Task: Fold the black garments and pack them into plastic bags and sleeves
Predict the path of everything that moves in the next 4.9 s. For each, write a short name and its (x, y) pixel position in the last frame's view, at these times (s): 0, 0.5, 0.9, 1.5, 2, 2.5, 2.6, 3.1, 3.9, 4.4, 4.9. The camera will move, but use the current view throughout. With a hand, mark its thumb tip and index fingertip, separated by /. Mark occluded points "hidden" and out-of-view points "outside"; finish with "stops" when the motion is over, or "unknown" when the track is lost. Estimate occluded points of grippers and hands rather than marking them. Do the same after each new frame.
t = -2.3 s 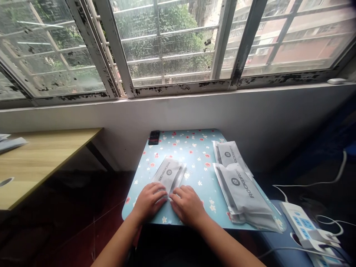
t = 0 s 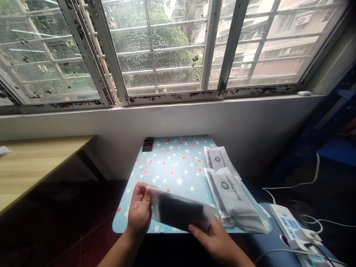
frosted Rockbros zip bag: (181, 211) (223, 161) (223, 173) (223, 180) stops
frosted Rockbros zip bag: (231, 194) (231, 194) (231, 194) (231, 194) (234, 203) (186, 209) (178, 205) (182, 207) (186, 210) (180, 218) (176, 216)
black fabric garment: hidden hidden hidden hidden hidden hidden hidden hidden (187, 208) (190, 205) (193, 202)
left hand: (148, 187)/(148, 189) (154, 175)/(153, 172) (154, 180)/(155, 173) (153, 183)/(156, 176) (154, 183)/(157, 177) (168, 211)/(171, 201) (180, 240)/(181, 220) (177, 215)/(177, 216) (167, 216)/(167, 217) (182, 256)/(180, 245) (172, 212)/(179, 200)
right hand: (193, 222)/(190, 206) (233, 177)/(225, 162) (240, 192)/(223, 175) (224, 222)/(221, 215) (225, 218)/(221, 215) (196, 234)/(188, 234) (190, 233)/(183, 232) (200, 220)/(194, 220) (205, 212)/(203, 204) (191, 222)/(188, 222) (192, 216)/(180, 211)

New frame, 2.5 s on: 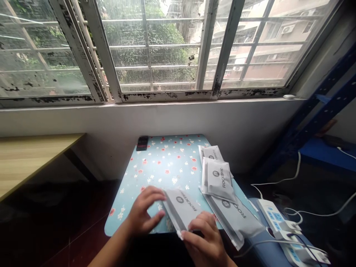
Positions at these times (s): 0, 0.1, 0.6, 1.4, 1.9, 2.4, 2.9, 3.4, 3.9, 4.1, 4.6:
frosted Rockbros zip bag: (184, 210) (176, 207) (179, 209) (182, 211) (176, 218) (172, 217) (132, 207) (129, 207) stops
black fabric garment: hidden hidden hidden (182, 207) (185, 204) (188, 200) (191, 197) (178, 204) (175, 171) stops
left hand: (164, 212)/(166, 201) (176, 240)/(177, 220) (172, 215)/(173, 216) (162, 217)/(163, 217) (178, 257)/(176, 245) (167, 212)/(174, 199) (135, 210)/(133, 194) (154, 201)/(161, 185) (123, 170)/(124, 168) (130, 167)/(129, 164) (150, 172)/(154, 172)
right hand: (191, 233)/(184, 234) (186, 232)/(179, 232) (196, 219)/(190, 219) (200, 210)/(198, 203) (186, 220)/(183, 221) (187, 215)/(175, 211) (198, 194)/(199, 192) (188, 196)/(182, 188) (206, 162)/(204, 161) (204, 167)/(201, 163) (197, 166)/(198, 167)

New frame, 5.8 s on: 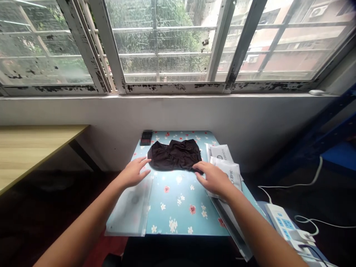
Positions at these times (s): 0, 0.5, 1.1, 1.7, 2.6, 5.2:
frosted Rockbros zip bag: (226, 176) (226, 176) (229, 180) (217, 222) (237, 245) (133, 201)
black fabric garment: hidden hidden hidden hidden (232, 238) (242, 224)
left hand: (150, 170)/(151, 161) (145, 195)/(147, 184) (177, 243)/(186, 244) (219, 240)/(222, 231) (185, 200)/(187, 197) (145, 204)/(144, 190)
right hand: (199, 173)/(195, 169) (225, 216)/(223, 212) (218, 196)/(214, 193) (225, 239)/(222, 239) (281, 259)/(287, 265) (252, 212)/(245, 199)

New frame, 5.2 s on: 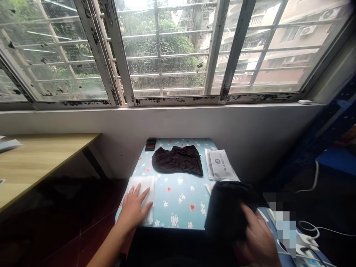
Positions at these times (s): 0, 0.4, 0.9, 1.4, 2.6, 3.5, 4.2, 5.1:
black fabric garment: (233, 211) (226, 203) (182, 221) (179, 196) (176, 164) (177, 164) (177, 162) (176, 159)
right hand: (239, 200)/(235, 192) (240, 190)/(236, 183) (197, 194)/(190, 195) (218, 173)/(214, 172) (200, 150)/(199, 151) unknown

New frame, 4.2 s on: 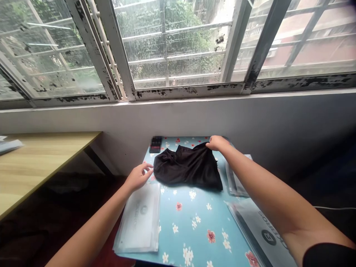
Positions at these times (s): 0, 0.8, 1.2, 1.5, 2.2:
frosted Rockbros zip bag: (266, 236) (266, 236) (279, 245) (280, 263) (225, 262)
left hand: (153, 170)/(154, 169) (157, 216)/(161, 207) (166, 244)/(172, 235) (182, 263)/(190, 253) outside
right hand: (207, 147)/(210, 145) outside outside outside outside

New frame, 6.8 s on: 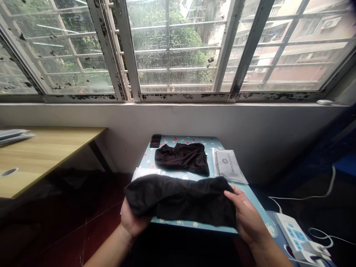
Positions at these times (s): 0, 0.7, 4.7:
frosted Rockbros zip bag: (228, 165) (228, 165) (252, 199)
black fabric garment: (181, 200) (183, 157) (183, 156)
right hand: (223, 188)/(222, 184) (210, 172)/(205, 169) (284, 207)/(278, 195)

